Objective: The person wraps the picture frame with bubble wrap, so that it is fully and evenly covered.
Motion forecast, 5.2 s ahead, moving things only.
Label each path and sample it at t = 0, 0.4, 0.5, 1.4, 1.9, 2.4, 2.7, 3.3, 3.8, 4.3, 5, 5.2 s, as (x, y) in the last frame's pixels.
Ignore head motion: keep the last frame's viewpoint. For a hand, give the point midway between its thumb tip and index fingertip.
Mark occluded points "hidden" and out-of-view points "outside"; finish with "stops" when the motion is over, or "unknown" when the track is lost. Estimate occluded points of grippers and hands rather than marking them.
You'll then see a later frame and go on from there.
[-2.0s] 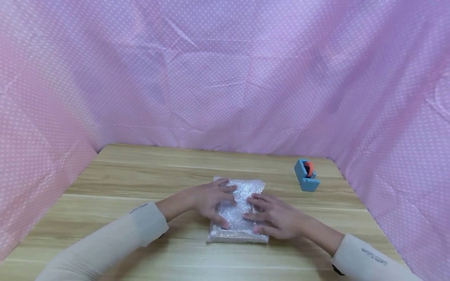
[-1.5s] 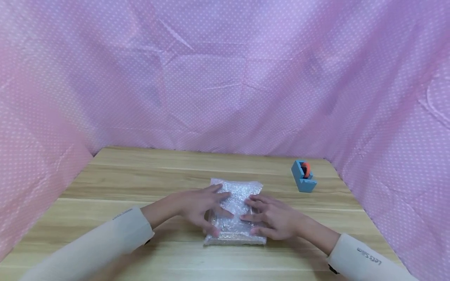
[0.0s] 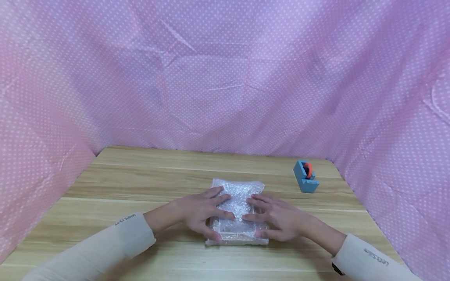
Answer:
strip of clear tape: hidden hidden hidden hidden hidden hidden (313, 177) (312, 178) (311, 182) (313, 185) (304, 195) (290, 195)
left hand: (227, 231) (227, 232) (227, 232) (233, 240) (233, 242) (230, 237) (228, 234) unknown
right hand: (248, 228) (271, 202) (278, 198) (316, 182) (316, 177) (317, 176) (317, 179) (317, 184) (319, 191) (318, 195) (309, 202) (298, 204)

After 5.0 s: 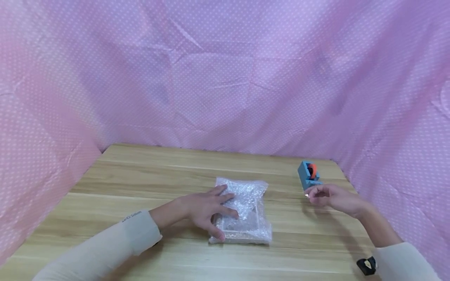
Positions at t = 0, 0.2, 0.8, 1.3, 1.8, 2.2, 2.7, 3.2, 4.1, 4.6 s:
strip of clear tape: (307, 195) (292, 194) (246, 200) (234, 202) (235, 205) (234, 207) (239, 206) stops
right hand: (312, 202) (300, 203) (251, 203) (236, 209) (235, 209) (237, 207) (242, 208) (246, 206) (241, 205) (245, 204)

